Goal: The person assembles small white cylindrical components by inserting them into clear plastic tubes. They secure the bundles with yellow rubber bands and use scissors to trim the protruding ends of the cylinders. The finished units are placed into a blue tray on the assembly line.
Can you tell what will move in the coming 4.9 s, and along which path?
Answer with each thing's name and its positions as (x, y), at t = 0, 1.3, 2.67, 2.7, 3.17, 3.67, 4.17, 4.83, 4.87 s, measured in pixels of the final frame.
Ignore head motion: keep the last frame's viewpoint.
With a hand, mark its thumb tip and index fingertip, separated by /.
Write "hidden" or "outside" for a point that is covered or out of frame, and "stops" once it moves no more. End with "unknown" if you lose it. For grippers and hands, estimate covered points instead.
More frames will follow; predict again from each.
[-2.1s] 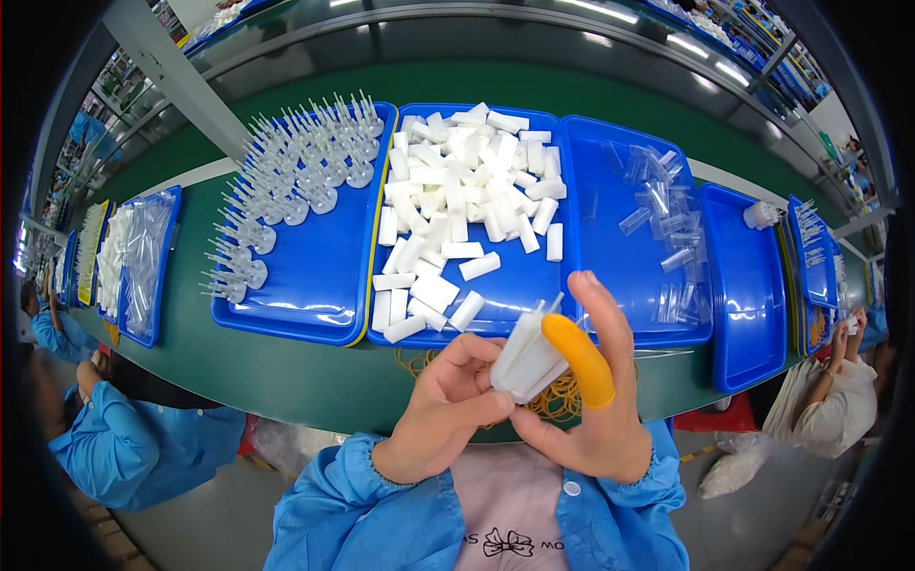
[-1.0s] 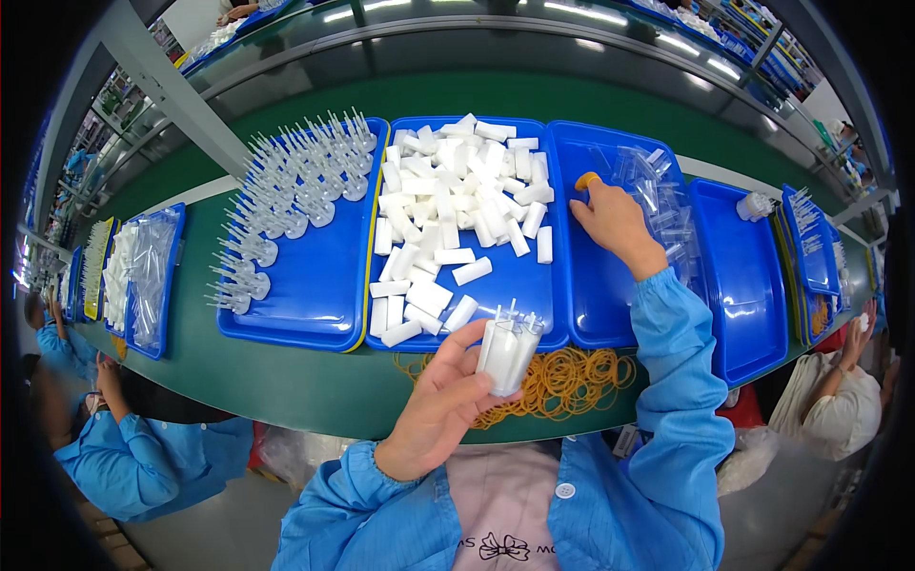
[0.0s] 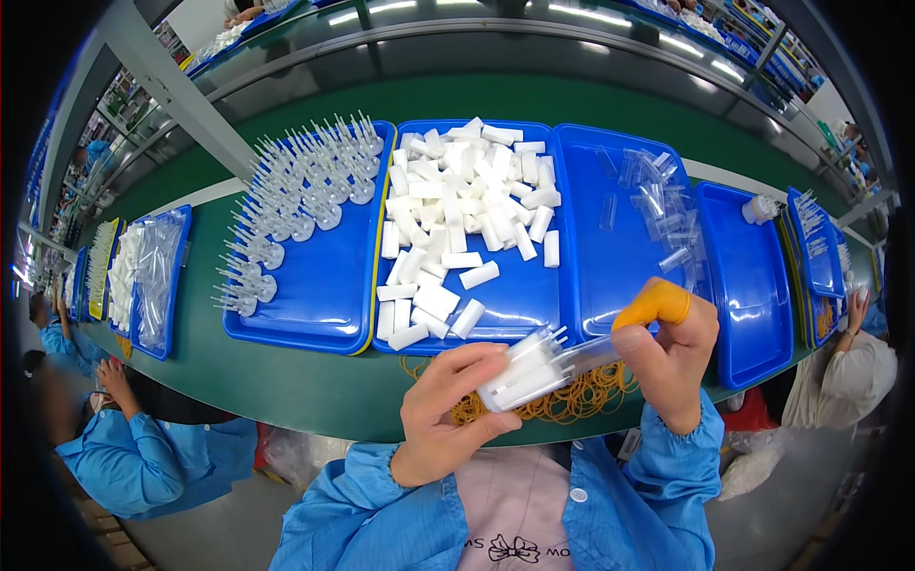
white cylindrical bundle with pins and clear sleeves: (522, 374) (516, 381) (515, 401) (515, 402) (415, 368) (430, 382) (514, 471) (458, 386) (456, 386)
clear plastic sleeve: (589, 355) (572, 379) hidden hidden hidden hidden hidden hidden hidden
yellow rubber band: hidden hidden hidden hidden hidden (599, 358) (567, 436) (492, 443) (498, 452)
left hand: (520, 421)/(501, 361) (516, 416)/(523, 382) (496, 405)/(543, 381) (493, 403)/(543, 381) (400, 360)/(452, 317) (484, 415)/(472, 346) (533, 499)/(548, 461) (465, 419)/(470, 376) (461, 416)/(468, 376)
right hand: (601, 331)/(621, 328) (568, 376)/(603, 354) (504, 452)/(505, 370) (503, 449)/(505, 371) (580, 385)/(582, 345) (597, 358)/(601, 345) (591, 397)/(576, 349) (538, 458)/(533, 435) (545, 473)/(538, 454)

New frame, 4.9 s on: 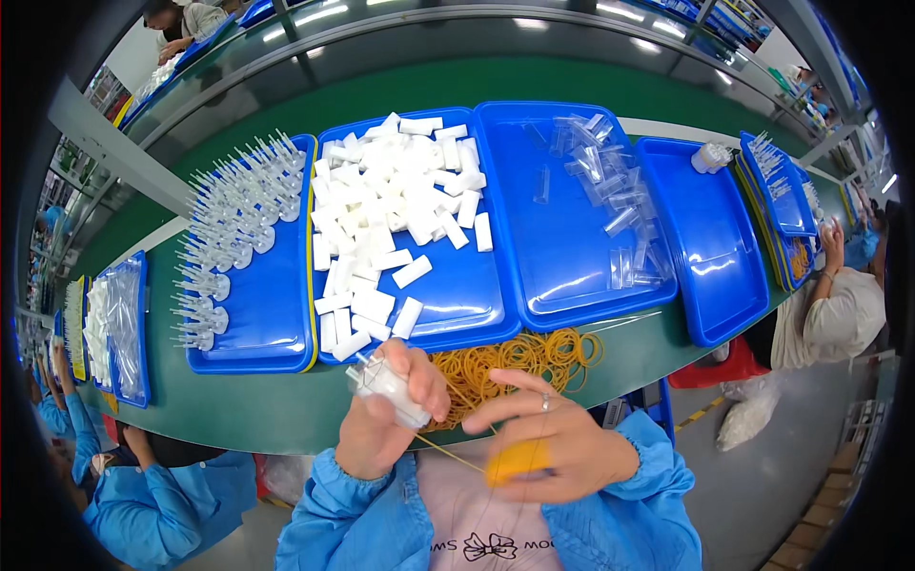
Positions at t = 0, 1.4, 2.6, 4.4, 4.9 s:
white cylindrical bundle with pins and clear sleeves: (389, 391) (397, 360) (483, 408) (478, 397) (470, 396)
yellow rubber band: (446, 453) (403, 371) (474, 415) (471, 400) (464, 399)
metal tweezers: (629, 320) (630, 330) (628, 349) (597, 347) (572, 344)
left hand: (394, 421)/(404, 378) (401, 378)/(411, 313) (494, 434)/(500, 374) (501, 421)/(492, 354) (491, 420)/(493, 361)
right hand: (503, 467)/(491, 449) (632, 335)/(639, 329) (618, 355)/(597, 345) (570, 362)/(558, 347) (545, 362)/(531, 355)

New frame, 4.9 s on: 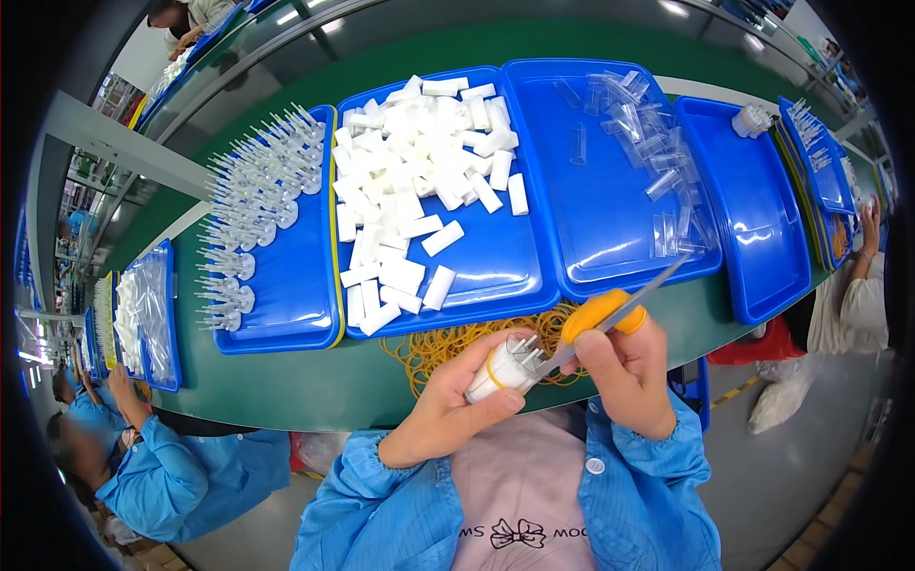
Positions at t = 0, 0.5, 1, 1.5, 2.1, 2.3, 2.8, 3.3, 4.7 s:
white cylindrical bundle with pins and clear sleeves: (502, 373) (505, 381) (508, 388) (505, 394) (504, 393) (499, 390) (502, 378) (517, 385) (524, 366)
yellow rubber band: (496, 375) (501, 394) (507, 404) (501, 403) (505, 402) (501, 388) (502, 376) (520, 387) (526, 359)
metal tweezers: (612, 318) (627, 304) (604, 310) (631, 313) (594, 311) (614, 325) (611, 306) (608, 288) (678, 308)
left hand: (523, 399)/(528, 334) (495, 382)/(532, 345) (492, 388)/(529, 347) (476, 358)/(537, 348) (486, 375)/(537, 352) (475, 351)/(542, 359) (461, 340)/(531, 326) (509, 381)/(546, 341) (510, 352)/(543, 324)
right hand: (582, 337)/(568, 329) (608, 320)/(590, 304) (583, 328)/(565, 322) (606, 330)/(589, 317) (573, 335)/(557, 325) (580, 347)/(563, 335) (679, 321)/(681, 304) (599, 298)/(577, 299) (708, 315)/(712, 295)

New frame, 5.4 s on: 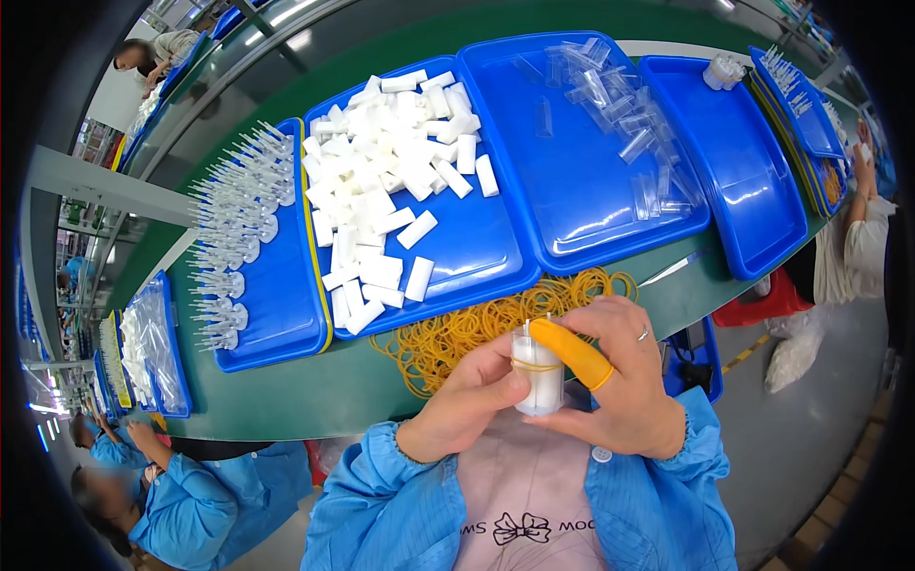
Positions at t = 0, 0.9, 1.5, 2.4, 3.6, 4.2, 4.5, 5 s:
white cylindrical bundle with pins and clear sleeves: (538, 371) (539, 369) (532, 363) (735, 74) (701, 69) stops
round gray base with prongs: hidden hidden hidden hidden hidden (228, 311) (225, 316) (230, 351)
left hand: (523, 370)/(552, 336) (516, 361)/(535, 309) (525, 377)/(537, 302) (363, 348)/(404, 305) (263, 367)/(259, 352) (239, 316)/(222, 297) (227, 328)/(217, 315) (228, 364)/(219, 349)
right hand: (546, 410)/(544, 334) (548, 397)/(549, 328) (548, 393)/(544, 338) (726, 91)/(736, 62) (545, 105)/(520, 107) (696, 193)/(673, 166) (677, 206)/(656, 173) (641, 157)/(627, 125)

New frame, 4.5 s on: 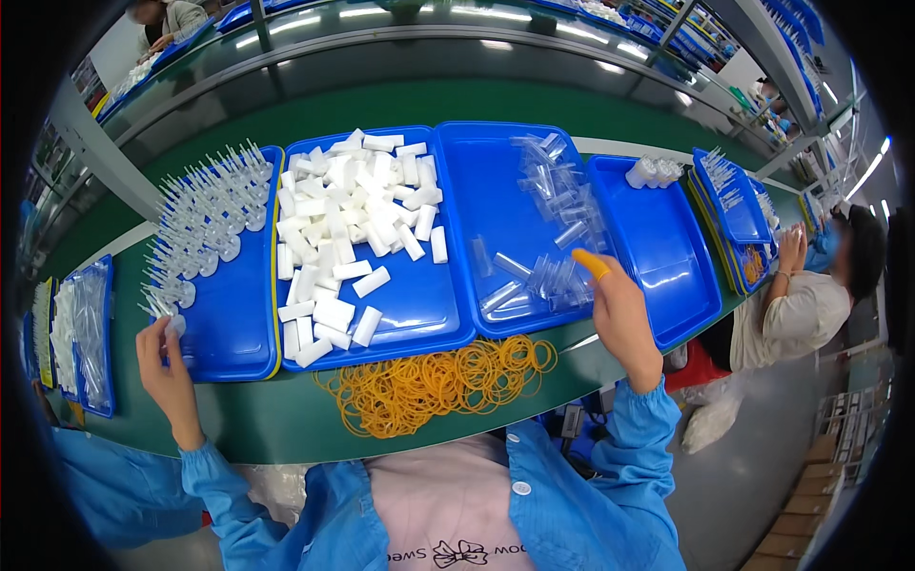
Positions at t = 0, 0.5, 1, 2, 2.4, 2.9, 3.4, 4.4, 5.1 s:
round gray base with prongs: (170, 323) (171, 359) (180, 358) (195, 364) (215, 369) (225, 377) (240, 387) (329, 411) (428, 421)
small white cylindrical piece: (372, 281) (372, 281) (372, 281) (372, 281) (372, 281) (372, 281) (372, 281) (409, 295) (485, 321)
left hand: (171, 336)/(163, 319) (168, 372)/(159, 355) (174, 371)/(166, 347) (187, 375)/(178, 352) (206, 378)/(200, 362) (212, 388)/(207, 361) (236, 390)/(225, 383) (324, 409)/(312, 405) (421, 431)/(422, 413)
right hand: (599, 286)/(585, 258) (574, 243)/(566, 216) (590, 252)/(596, 242) (588, 243)/(568, 238) (577, 242)/(556, 228) (572, 254)/(544, 247) (553, 262)/(529, 251) (419, 302)/(407, 286) (503, 316)/(481, 286)

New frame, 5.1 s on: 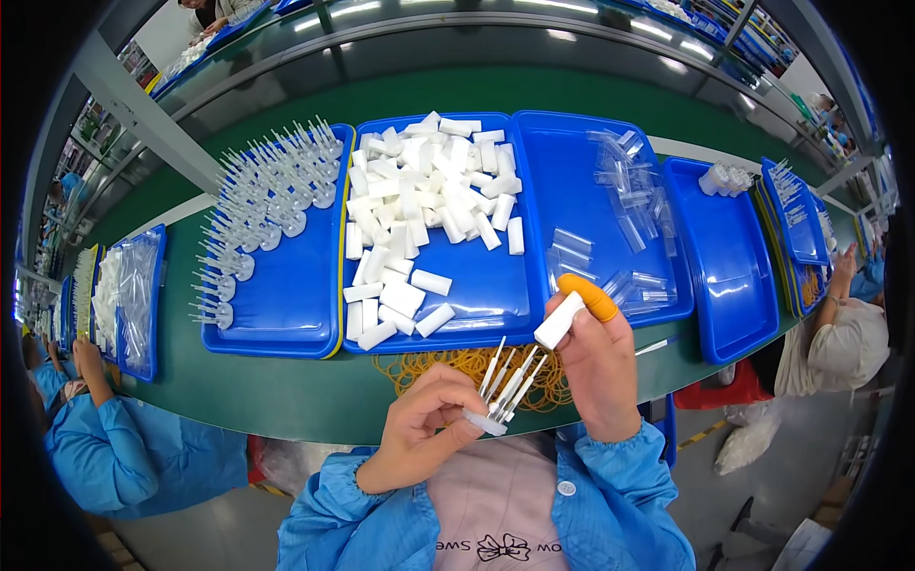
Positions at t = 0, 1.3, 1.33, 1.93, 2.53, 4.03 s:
round gray base with prongs: (489, 417) (463, 408) (464, 406) (467, 400) (401, 373) (426, 398)
small white cylindrical piece: (559, 320) (479, 383) (479, 383) (480, 379) (403, 343) (447, 374)
small white cylindrical piece: (430, 283) (430, 283) (430, 283) (430, 283) (427, 283) (456, 325)
left hand: (480, 427)/(484, 408) (464, 423)/(453, 388) (466, 426)/(453, 388) (472, 413)/(461, 381) (412, 388)/(385, 366) (429, 404)/(406, 364)
right hand: (578, 316)/(558, 283) (491, 360)/(483, 352) (492, 357)/(483, 349) (498, 335)/(482, 338) (446, 287)/(444, 270) (463, 301)/(460, 296)

